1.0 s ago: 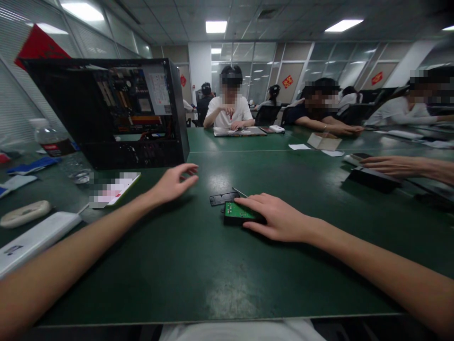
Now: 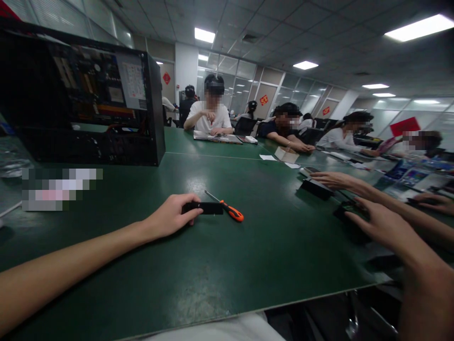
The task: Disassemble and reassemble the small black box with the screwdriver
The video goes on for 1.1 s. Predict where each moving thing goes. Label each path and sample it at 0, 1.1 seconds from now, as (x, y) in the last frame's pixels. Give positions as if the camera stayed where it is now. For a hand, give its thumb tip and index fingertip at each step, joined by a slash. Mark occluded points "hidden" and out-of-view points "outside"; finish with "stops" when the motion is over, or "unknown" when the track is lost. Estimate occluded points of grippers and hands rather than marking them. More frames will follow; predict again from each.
flat black cover plate: (204, 208) (262, 203)
left hand: (204, 211)/(202, 211) (212, 232)/(219, 218)
right hand: (341, 208)/(345, 203) (266, 207)/(254, 199)

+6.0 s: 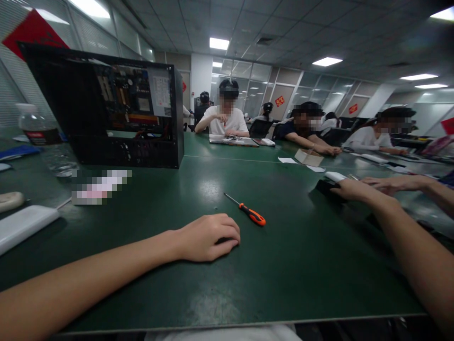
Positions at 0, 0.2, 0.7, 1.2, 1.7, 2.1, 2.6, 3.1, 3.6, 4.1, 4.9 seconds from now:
orange and black screwdriver: (246, 209) (246, 209) (246, 209) (246, 209) (246, 209) (251, 211) (273, 199) (262, 215) (271, 200) (273, 206) (262, 202)
small black box with green circuit board: (331, 189) (303, 177) (224, 222) (226, 219) (228, 220) (230, 216) (223, 212) (225, 228) (223, 224) stops
flat black cover plate: (331, 185) (303, 173) (224, 217) (227, 214) (228, 214) (231, 210) (223, 207) (226, 223) (224, 220) stops
left hand: (236, 245)/(240, 250) (235, 237)/(245, 233) (232, 224)/(235, 208) (231, 221)/(233, 210) (228, 220)/(232, 205) (222, 208)/(230, 204) (233, 219)/(219, 182) (231, 243)/(226, 195) (232, 237)/(227, 199) (238, 240)/(233, 203) (241, 239)/(227, 201)
right hand: (327, 182)/(332, 186) (306, 177)/(304, 173) (233, 232)/(223, 211) (246, 224)/(239, 219) (246, 219)/(235, 209) (244, 215)/(243, 210) (280, 177)/(274, 189) (267, 187)/(261, 196) (281, 181)/(278, 180) (286, 195)/(283, 169) unknown

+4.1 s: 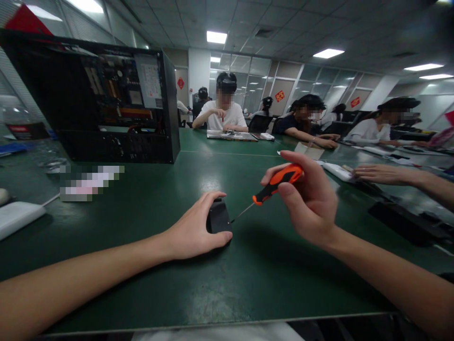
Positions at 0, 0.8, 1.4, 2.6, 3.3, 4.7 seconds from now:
orange and black screwdriver: (265, 194) (251, 190) (240, 186) (223, 174) (220, 174) (219, 177)

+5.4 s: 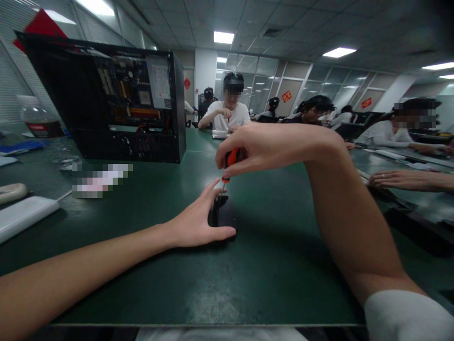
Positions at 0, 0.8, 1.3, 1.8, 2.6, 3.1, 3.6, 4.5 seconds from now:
orange and black screwdriver: (228, 173) (274, 221) (277, 212) (259, 218) outside (364, 184) (274, 203) (252, 210)
left hand: (234, 233)/(227, 191) (234, 237)/(236, 217) (237, 233)/(236, 217) (237, 233)/(238, 214) (227, 226)/(232, 213) (227, 227)/(231, 213) (229, 228)/(229, 214) (213, 221)/(218, 205)
right hand: (228, 176)/(222, 173) (283, 225)/(275, 223) (280, 216)/(273, 212) (262, 221)/(253, 214) (430, 167)/(443, 171) unknown

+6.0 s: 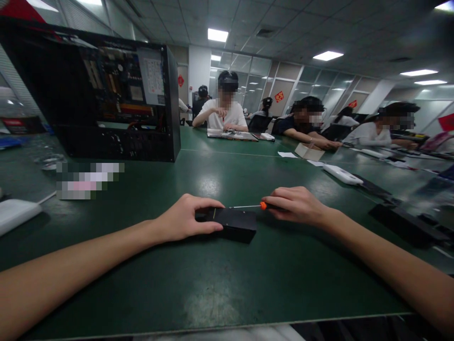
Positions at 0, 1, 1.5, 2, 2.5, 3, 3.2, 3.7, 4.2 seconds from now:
orange and black screwdriver: (266, 206) (257, 208) (257, 203) stops
small black box with green circuit board: (233, 226) (234, 230) (231, 228) (302, 163) (363, 193) (358, 193) stops
flat black cover plate: (233, 218) (234, 216) (211, 201) (214, 197) (224, 205) (224, 203) (242, 194) (371, 181) (368, 183)
left hand: (223, 229)/(224, 212) (224, 225)/(227, 210) (207, 193)/(202, 201) (210, 189)/(208, 194) (218, 202)/(216, 198) (225, 206)/(225, 203) (223, 205)/(223, 197) (222, 207)/(226, 205) (223, 209)/(226, 212)
right hand: (271, 208)/(263, 204) (261, 214)/(254, 208) (249, 223)/(240, 205) (300, 171)/(300, 154) (354, 193)/(361, 191) (239, 201)/(220, 193) (255, 193)/(238, 187) (366, 185)/(366, 184) (358, 185)/(358, 184)

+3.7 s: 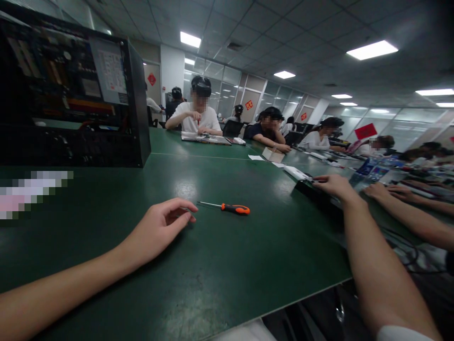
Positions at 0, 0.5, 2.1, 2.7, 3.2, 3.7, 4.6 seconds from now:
orange and black screwdriver: (228, 207) (228, 207) (228, 207) (228, 207) (228, 207) (228, 207) (239, 186)
flat black cover plate: (314, 182) (312, 183) (312, 186) (304, 186) (304, 186) (304, 186) hidden
small black box: hidden hidden hidden hidden hidden (212, 221) (204, 229)
left hand: (194, 216)/(198, 213) (194, 218)/(199, 221) (195, 222)/(199, 226) (194, 224)/(200, 228) (192, 223)/(199, 228) (199, 232)/(203, 206) (202, 236)/(203, 220)

